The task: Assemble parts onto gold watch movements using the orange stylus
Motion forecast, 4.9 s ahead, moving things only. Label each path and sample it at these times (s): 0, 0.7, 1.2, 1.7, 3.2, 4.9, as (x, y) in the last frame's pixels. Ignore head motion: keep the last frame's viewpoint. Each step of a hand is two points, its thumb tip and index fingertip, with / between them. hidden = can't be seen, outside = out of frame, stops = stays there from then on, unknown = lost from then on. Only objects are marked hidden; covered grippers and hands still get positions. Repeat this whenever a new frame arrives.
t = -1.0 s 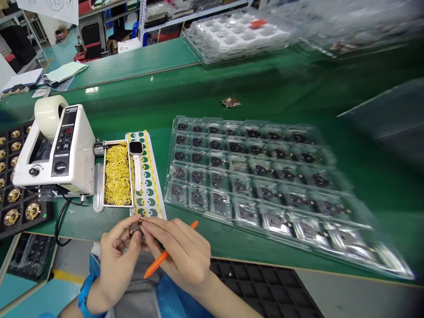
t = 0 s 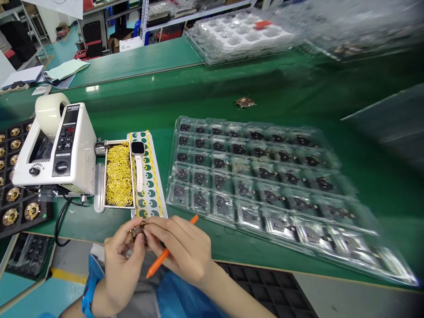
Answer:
orange stylus: (170, 248) (169, 247) (171, 249) (179, 267) (166, 252) (186, 239)
gold watch case: (138, 231) (137, 231) (137, 228) (137, 242) (133, 245) (153, 248)
left hand: (141, 232)/(145, 221) (140, 234)/(144, 221) (144, 230)/(143, 223) (151, 238)/(136, 240) (125, 244)/(139, 231) (82, 211)/(88, 228)
right hand: (151, 229)/(145, 228) (149, 231)/(143, 228) (149, 231)/(145, 232) (152, 242)/(150, 253) (134, 234)/(137, 246) (168, 239)/(158, 244)

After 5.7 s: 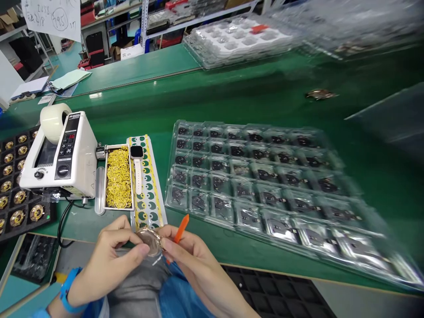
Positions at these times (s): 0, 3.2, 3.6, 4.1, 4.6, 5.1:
orange stylus: (179, 235) hidden (195, 256) (180, 260) (160, 256) (218, 250)
gold watch case: (148, 242) (187, 108) stops
gold watch case: hidden (130, 217) (138, 219) (140, 216) (141, 215) (137, 226)
left hand: (148, 243)/(147, 259) (133, 216)/(137, 201) (133, 223)/(138, 203) (136, 218)/(137, 200) (140, 219)/(139, 203) (148, 224)/(142, 218)

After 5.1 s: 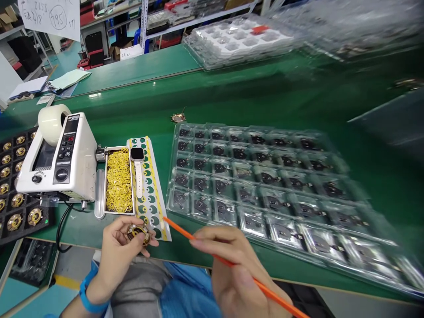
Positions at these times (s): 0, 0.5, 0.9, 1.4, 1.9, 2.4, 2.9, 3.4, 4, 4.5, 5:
orange stylus: (225, 261) (167, 267) (163, 253) (142, 212) (287, 172) (271, 178) (192, 257) (174, 232) (159, 235) (153, 243) (166, 269)
gold watch case: (138, 234) (140, 235) (144, 232) (116, 228) (124, 228) (134, 231) (144, 232) (143, 233) (138, 227) (138, 234) (134, 238)
left hand: (150, 230)/(143, 223) (146, 237)/(150, 228) (140, 241)/(145, 218) (115, 228)/(116, 213) (129, 230)/(123, 213) (137, 233)/(134, 215) (144, 239)/(144, 214) (144, 244)/(144, 217) (141, 228)/(138, 221) (139, 233)/(140, 234) (142, 240)/(138, 231)
right hand: (236, 263)/(192, 252) (157, 241)/(149, 239) (153, 238)/(151, 249) (135, 209)/(136, 218) (280, 173)/(259, 172) (277, 173)/(268, 178) (164, 237)/(156, 239) (151, 230)/(149, 241) (148, 228)/(148, 231) (148, 231)/(142, 236) (148, 243)/(142, 239)

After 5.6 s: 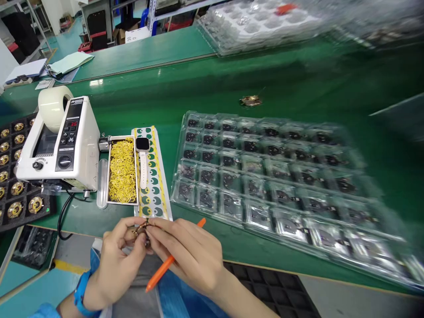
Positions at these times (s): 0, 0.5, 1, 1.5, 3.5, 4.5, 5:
orange stylus: (174, 256) (172, 256) (170, 256) (181, 276) hidden (186, 239) (183, 239)
gold watch case: (140, 230) (141, 228) (139, 228) (137, 238) hidden (165, 249) (163, 248)
left hand: (145, 234)/(148, 225) (143, 233)/(146, 224) (142, 226)/(136, 229) (155, 242)/(141, 240) (85, 205)/(89, 223) (163, 247)/(154, 263) (154, 242)/(151, 259)
right hand: (154, 233)/(148, 229) (152, 232)/(147, 230) (152, 231)/(149, 234) (155, 242)/(148, 249) unknown

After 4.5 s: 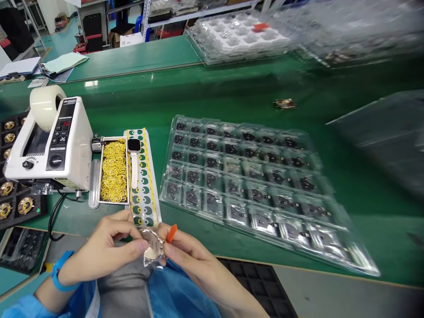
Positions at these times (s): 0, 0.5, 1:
left hand: (150, 242)/(142, 258) (142, 238)/(139, 255) (144, 240)/(135, 251)

